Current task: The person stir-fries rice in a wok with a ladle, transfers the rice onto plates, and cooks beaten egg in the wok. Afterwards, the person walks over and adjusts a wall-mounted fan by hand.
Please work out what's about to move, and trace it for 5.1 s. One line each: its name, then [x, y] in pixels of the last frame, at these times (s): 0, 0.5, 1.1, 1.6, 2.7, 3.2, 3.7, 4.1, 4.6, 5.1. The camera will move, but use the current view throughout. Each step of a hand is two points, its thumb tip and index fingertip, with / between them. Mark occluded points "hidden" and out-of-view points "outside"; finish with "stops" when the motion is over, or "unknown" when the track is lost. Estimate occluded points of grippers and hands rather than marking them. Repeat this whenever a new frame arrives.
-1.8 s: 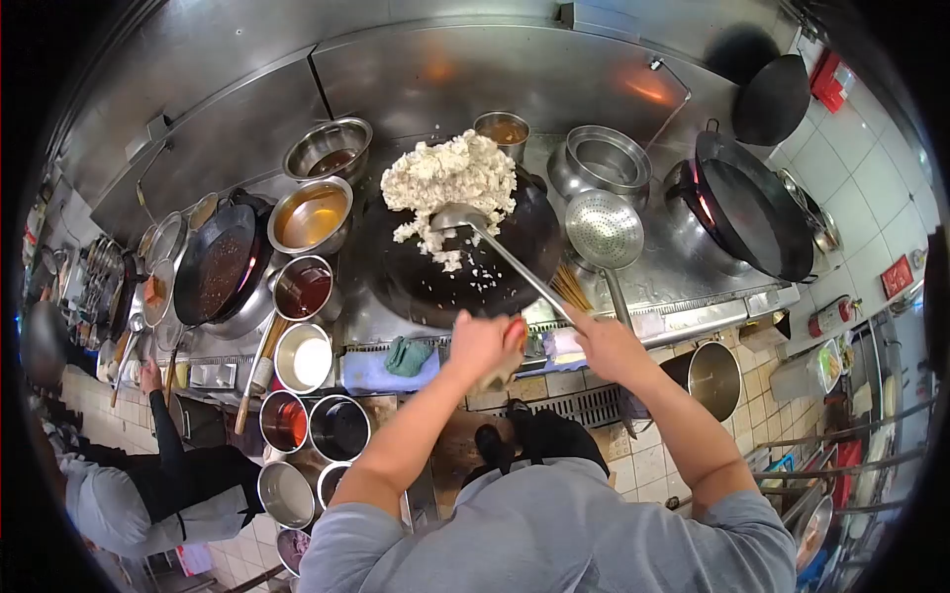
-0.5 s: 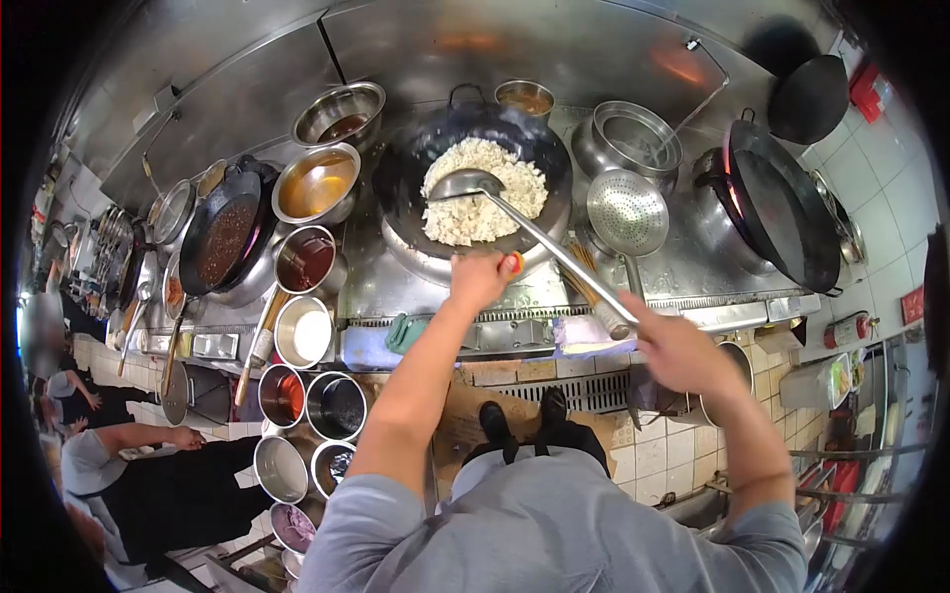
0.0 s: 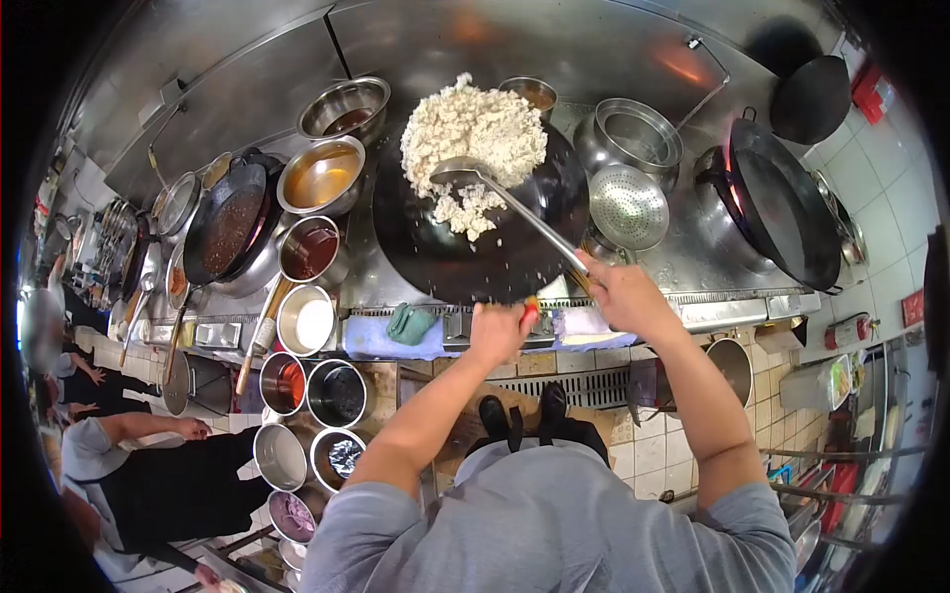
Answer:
black wok: [479, 211] [470, 180] [467, 175] [471, 168] [472, 169] [477, 170] [477, 209] [472, 224] [471, 207] [469, 195]
steel ladle with wooden handle: [520, 209] [545, 244] [527, 221] [507, 113] [561, 116] [522, 111] [533, 140] [564, 164] [558, 170] [534, 189]
red and yellow cloth: [528, 311] [524, 265] [510, 251] [508, 250] [498, 253] [499, 251] [537, 260] [533, 300] [528, 261] [528, 279]
fried rice: [472, 144] [469, 210] [454, 179] [472, 156] [474, 170] [469, 157] [467, 210] [465, 196] [466, 208] [467, 205]
left hand: [531, 307]/[518, 310] [534, 259]/[514, 266] [515, 246]/[502, 249] [514, 249]/[499, 251] [505, 248]/[489, 250] [503, 250]/[488, 252] [541, 250]/[517, 258] [541, 292]/[516, 304] [536, 263]/[515, 273] [534, 271]/[513, 276]
right hand: [600, 291]/[584, 256] [650, 303]/[623, 272] [592, 278]/[581, 251] [542, 31]/[559, 57] [524, 25]/[535, 39] [545, 50]/[548, 71] outside/[564, 14] [583, 41]/[595, 73] [598, 63]/[602, 92] [575, 98]/[587, 123]

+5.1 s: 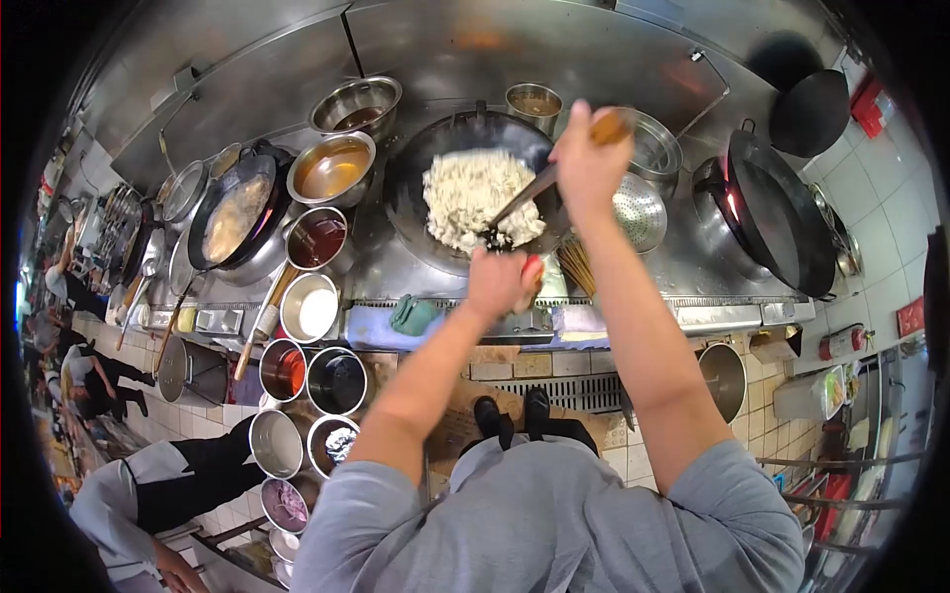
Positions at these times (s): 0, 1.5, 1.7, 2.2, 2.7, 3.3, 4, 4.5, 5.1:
black wok: [478, 190] [487, 225] [479, 182] [474, 165] [475, 162] [486, 166] [493, 167] [480, 166] [478, 167]
steel ladle with wooden handle: [543, 179] [571, 194] [539, 177] [565, 57] [509, 125] [523, 109] [534, 199] [520, 195] [469, 187]
red and yellow cloth: [531, 271] [537, 323] [536, 259] [513, 243] [504, 245] [498, 244] [500, 246] [501, 246] [496, 255]
fried rice: [478, 196] [478, 157] [476, 189] [447, 155] [461, 148] [487, 159] [496, 157] [477, 161] [477, 166]
left hand: [537, 264]/[517, 268] [546, 307]/[523, 315] [544, 256]/[523, 264] [513, 245]/[502, 244] [497, 252]/[490, 245] stops
right hand: [583, 99]/[593, 122] [622, 98]/[630, 120] [599, 86]/[605, 109] outside [519, 72]/[531, 89] [519, 29]/[530, 47] [561, 270]/[563, 246] [548, 257]/[548, 234] [507, 241]/[505, 211]

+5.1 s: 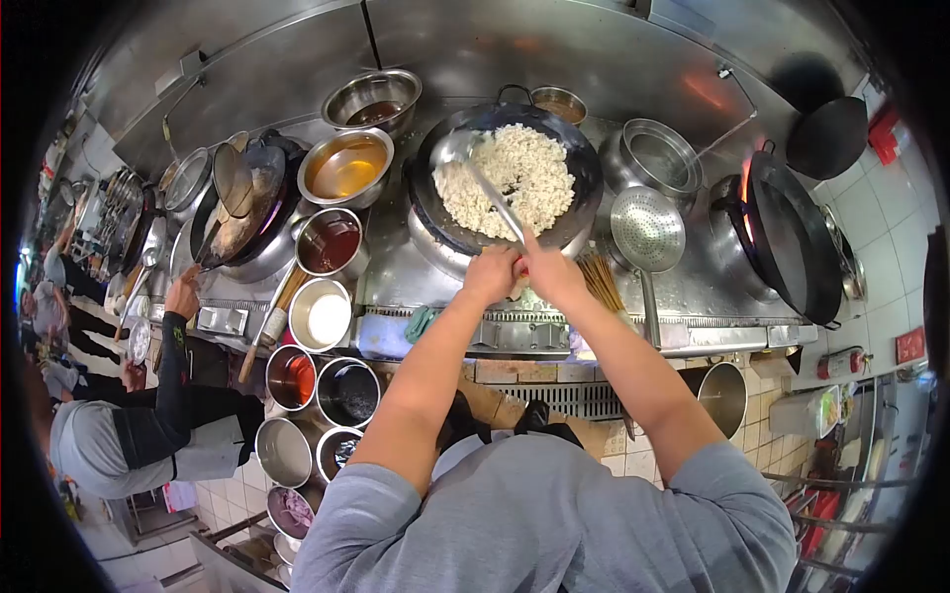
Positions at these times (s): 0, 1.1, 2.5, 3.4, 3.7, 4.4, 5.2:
steel ladle with wooden handle: [497, 202] [593, 275] [552, 218] [587, 265] [586, 272] [586, 274] [597, 197]
red and yellow cloth: [520, 273] [549, 280] [517, 267] [533, 273] [545, 278] [542, 279] [511, 324]
fried rice: [508, 179] [507, 213] [491, 171] [510, 183] [509, 218] [506, 213] [498, 189]
left hand: [525, 263]/[513, 262] [560, 278]/[539, 283] [522, 263]/[509, 264] [533, 267]/[513, 274] [554, 276]/[531, 281] [554, 278]/[531, 283] [524, 346]/[523, 338]
right hand: [534, 261]/[533, 229] [672, 346]/[650, 304] [576, 278]/[579, 257] [665, 371]/[657, 320] [667, 341]/[645, 300] [658, 336]/[638, 300] [649, 294]/[639, 254]

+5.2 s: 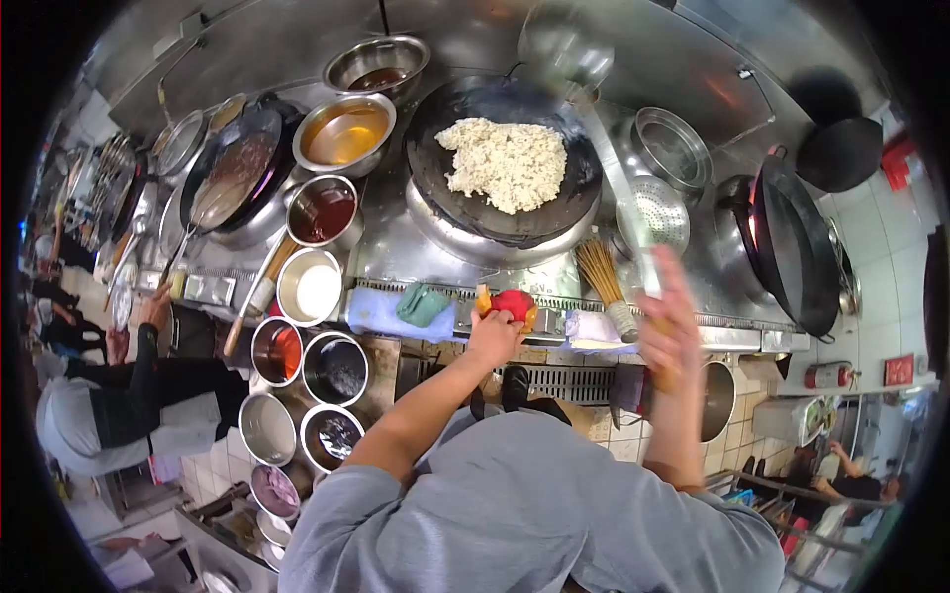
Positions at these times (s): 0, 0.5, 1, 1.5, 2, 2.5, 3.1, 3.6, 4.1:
black wok: [503, 160] [503, 160] [503, 160] [512, 160] [509, 157] [511, 153] [502, 209] [524, 167] [510, 186]
steel ladle with wooden handle: [616, 185] [591, 159] [564, 223] [508, 171] [545, 179] [574, 240] [557, 230] [648, 257] [569, 284]
green cloth: [422, 304] [432, 305] [465, 316] [508, 233] [507, 234] [513, 233] [507, 331] [487, 262] [479, 291]
fried rice: [505, 162] [505, 162] [510, 161] [523, 160] [528, 142] [530, 135] [502, 150] [513, 159] [505, 214]
left hand: [520, 330]/[519, 322] [435, 318]/[417, 278] [444, 296]/[469, 300] [489, 211]/[496, 225] [507, 229]/[510, 235] [515, 230]/[515, 231] [511, 303]/[513, 303] [503, 268]/[485, 257] [490, 275]/[493, 281]
right hand: [662, 294]/[653, 251] [649, 224]/[640, 193] [586, 287]/[588, 272] [534, 228]/[533, 205] [565, 254]/[573, 229] [621, 344]/[623, 302] [599, 315]/[599, 274] [659, 289]/[654, 277] [577, 305]/[575, 304]

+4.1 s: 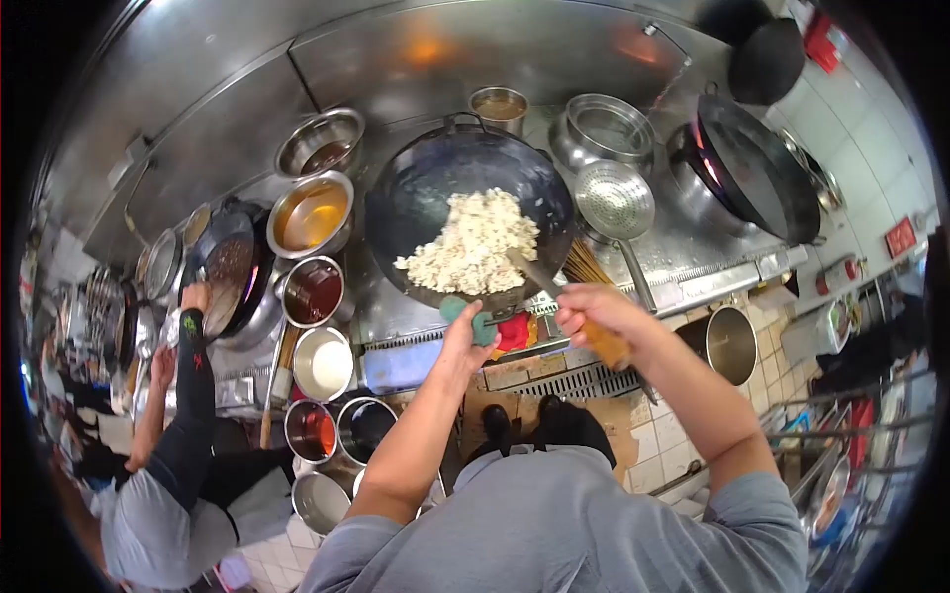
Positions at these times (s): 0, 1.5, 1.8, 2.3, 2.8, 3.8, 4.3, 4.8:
black wok: [471, 216] [727, 459] [739, 533] [755, 568] [707, 487] [758, 521] [734, 494] [744, 482]
steel ladle with wooden handle: [546, 285] [708, 559] outside outside [680, 585] outside outside [688, 559]
green cloth: [469, 317] [659, 473] [693, 519] [717, 546] [656, 478] [711, 503] [691, 480] [694, 480]
fried rice: [472, 243] [733, 488] [753, 568] outside [717, 516] [756, 530] [730, 505] [764, 485]
left hand: [478, 302]/[484, 306] [664, 477]/[658, 480] [694, 526]/[689, 529] [719, 552]/[714, 552] [662, 480]/[656, 483] [714, 510]/[709, 511] [698, 488]/[691, 490] [699, 485]/[694, 487]
right hand: [559, 300]/[558, 300] [682, 578]/[682, 573] outside outside outside outside outside [634, 577]/[626, 582]

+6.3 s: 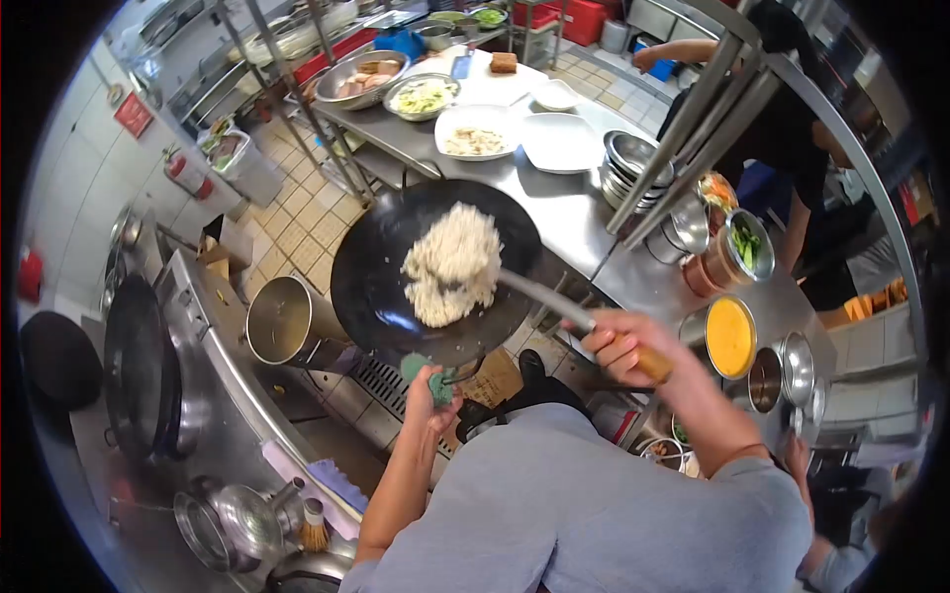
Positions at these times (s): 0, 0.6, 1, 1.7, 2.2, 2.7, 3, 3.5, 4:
black wok: [435, 274] [456, 244] [393, 265] [373, 301] [375, 311] [390, 262] [398, 268] [394, 264] [395, 296]
steel ladle with wooden handle: [546, 296] [591, 175] [496, 270] [479, 279] [443, 332] [524, 208] [508, 168] [471, 313] [492, 286]
green cloth: [427, 378] [436, 354] [401, 347] [402, 365] [399, 380] [399, 362] [403, 363] [408, 337] [414, 356]
fried rice: [451, 265] [475, 241] [413, 268] [370, 306] [375, 313] [390, 260] [401, 271] [398, 258] [386, 300]
left hand: [435, 363]/[441, 367] [443, 342]/[451, 350] [404, 328]/[412, 332] [403, 355]/[412, 359] [401, 364]/[407, 368] [404, 348]/[412, 353] [407, 347]/[417, 354] [410, 327]/[416, 331] [417, 345]/[423, 350]
right hand: [599, 317]/[577, 323] [608, 223]/[611, 206] [522, 337]/[530, 337] [534, 349]/[528, 320] [484, 349]/[476, 349] [560, 277]/[551, 248] [536, 233]/[535, 194] [524, 372]/[535, 369] [543, 355]/[540, 333]

